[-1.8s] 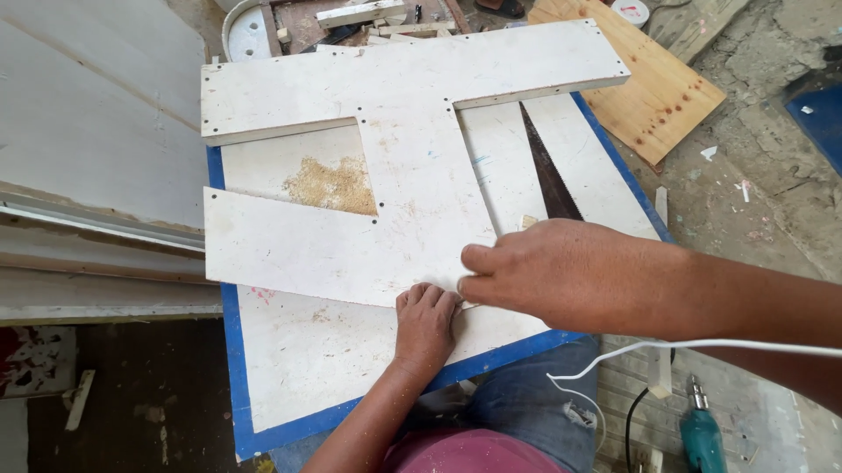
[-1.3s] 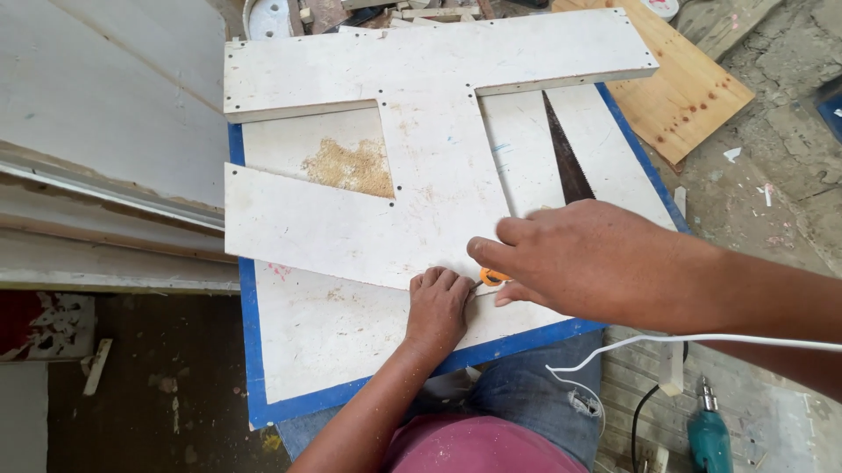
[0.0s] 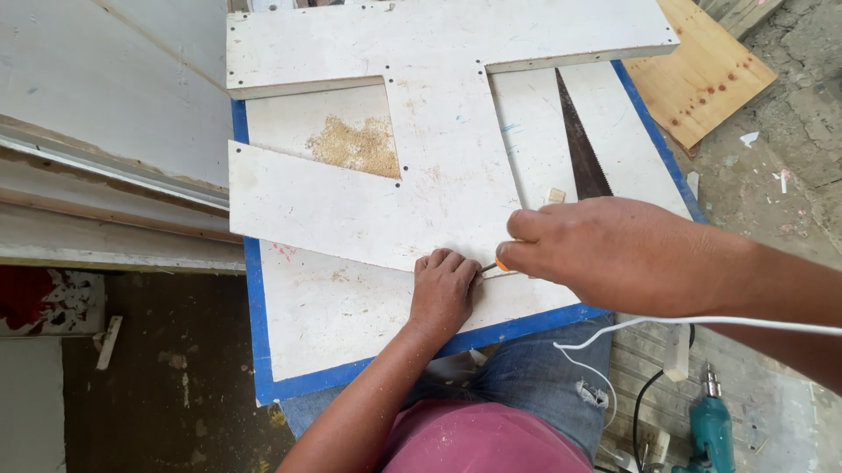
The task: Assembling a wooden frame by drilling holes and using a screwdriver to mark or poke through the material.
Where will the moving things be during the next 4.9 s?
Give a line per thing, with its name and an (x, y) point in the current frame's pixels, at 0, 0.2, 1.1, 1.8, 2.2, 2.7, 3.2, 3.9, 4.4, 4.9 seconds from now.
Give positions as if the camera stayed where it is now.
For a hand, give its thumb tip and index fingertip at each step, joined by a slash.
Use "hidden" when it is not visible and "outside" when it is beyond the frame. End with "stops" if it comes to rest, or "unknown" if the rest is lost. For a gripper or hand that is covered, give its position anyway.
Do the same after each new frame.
right hand: (565, 270)/(516, 258) (517, 278)/(525, 231) (491, 260)/(518, 226) (502, 275)/(523, 252) (504, 277)/(504, 259) (520, 275)/(502, 252) (489, 255)/(517, 231) (477, 288)/(485, 278) (487, 324)/(455, 315) (473, 318)/(446, 299)

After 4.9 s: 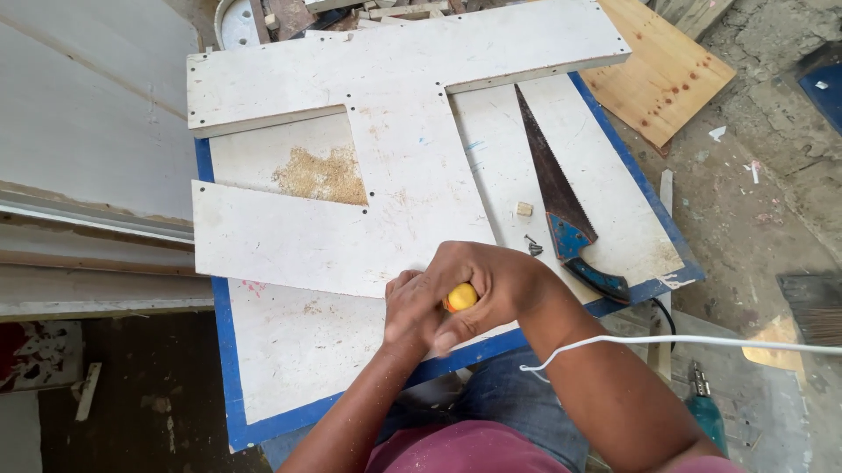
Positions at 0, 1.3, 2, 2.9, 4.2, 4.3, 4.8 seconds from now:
orange and yellow screwdriver: (458, 298) (480, 299) (480, 262) (479, 295) (484, 263) (471, 265) (480, 263)
right hand: (437, 354)/(408, 337) (444, 337)/(421, 331) (464, 227)/(446, 218) (443, 340)/(428, 344) (457, 229)/(448, 200) (433, 251)/(421, 251) (471, 217)/(455, 196)

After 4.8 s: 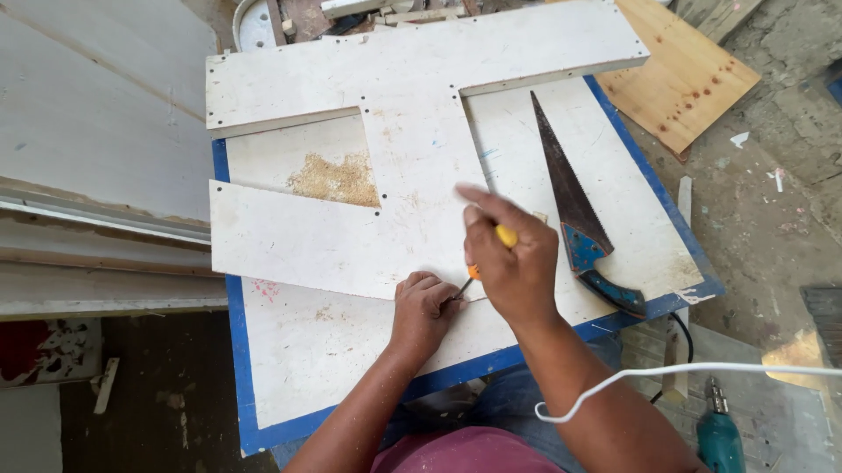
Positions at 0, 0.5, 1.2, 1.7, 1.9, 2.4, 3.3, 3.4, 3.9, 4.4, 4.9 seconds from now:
orange and yellow screwdriver: (482, 264) (469, 266) (480, 283) (473, 271) (466, 281) (475, 286) (467, 301) (465, 297) (468, 295) (472, 280) (468, 276)
right hand: (472, 217)/(456, 196) (440, 247)/(429, 258) (478, 236)/(470, 208) (455, 238)/(446, 224) (434, 257)/(439, 277) (461, 245)/(451, 216) (441, 354)/(412, 334) (435, 339)/(434, 336) (447, 335)/(427, 325) (443, 261)/(425, 239) (465, 224)/(455, 199)

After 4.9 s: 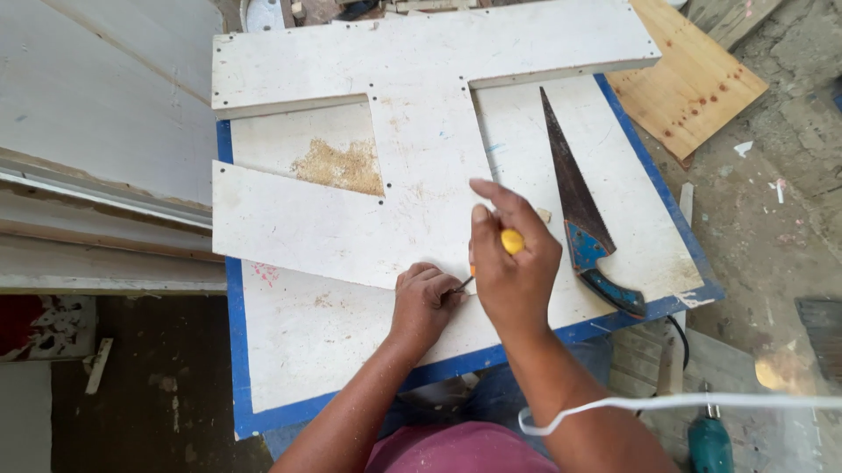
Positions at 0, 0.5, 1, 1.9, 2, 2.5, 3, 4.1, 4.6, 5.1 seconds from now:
orange and yellow screwdriver: (483, 263) (474, 320) (478, 295) (484, 260) (481, 273) (481, 266) (468, 272) (490, 262) (490, 248) (496, 259)
left hand: (460, 295)/(461, 295) (464, 307)/(457, 304) (458, 293)/(459, 296) (461, 298)/(462, 297) (465, 297)/(465, 297) (461, 297)/(462, 296) (492, 275)/(478, 265) (514, 299)/(516, 276) (520, 272)/(496, 286) (525, 259)/(498, 272)
right hand: (483, 210)/(473, 185) (446, 367)/(429, 367) (456, 351)/(462, 341) (489, 197)/(479, 243) (471, 223)/(472, 257) (489, 212)/(483, 253) (438, 310)/(423, 293) (467, 281)/(427, 269) (450, 230)/(435, 215) (513, 177)/(489, 167)

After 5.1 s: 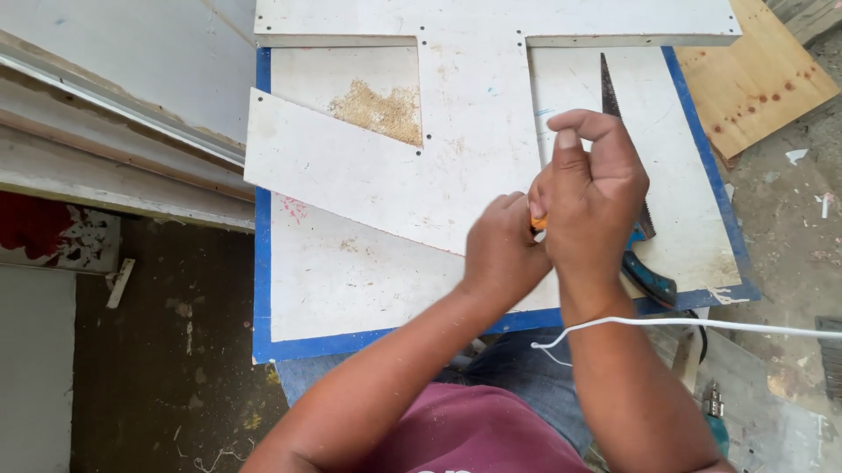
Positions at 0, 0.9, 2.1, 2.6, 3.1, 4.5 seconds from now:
orange and yellow screwdriver: (538, 223) hidden (543, 226) (537, 210) (553, 207) (523, 215)
left hand: (558, 230)/(530, 241) (556, 251)/(530, 261) (527, 295)/(534, 277) (547, 279)/(546, 273) (543, 237)/(522, 247) (523, 246)/(516, 243)
right hand: (572, 136)/(546, 123) (537, 175)/(510, 163) (502, 227)/(472, 212) (502, 189)/(474, 179) (535, 162)/(509, 157) (481, 213)/(457, 210)

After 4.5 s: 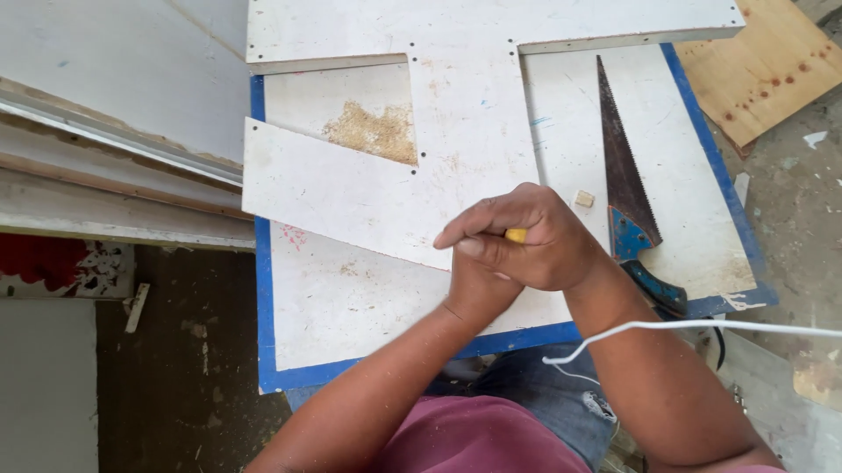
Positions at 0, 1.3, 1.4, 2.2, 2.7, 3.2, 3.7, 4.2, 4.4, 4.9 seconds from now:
orange and yellow screwdriver: (512, 238) (527, 246) (531, 244) (528, 252) (528, 253) (532, 252) (533, 253) (520, 263) (605, 248) (589, 244)
left hand: (523, 258)/(517, 254) (519, 256)/(508, 251) (507, 254)/(498, 248) (454, 281)/(450, 266) (455, 287)/(454, 266) (455, 298)/(458, 272) (515, 286)/(521, 245) (477, 275)/(495, 240) (466, 268)/(480, 248) (485, 283)/(485, 254)
right hand: (468, 237)/(443, 234) (493, 228)/(459, 219) (495, 230)/(468, 217) (492, 226)/(464, 217) (492, 225)/(463, 218) (496, 229)/(468, 222) (498, 230)/(470, 223) (503, 231)/(483, 220) (704, 212)/(680, 191) (588, 196)/(579, 182)

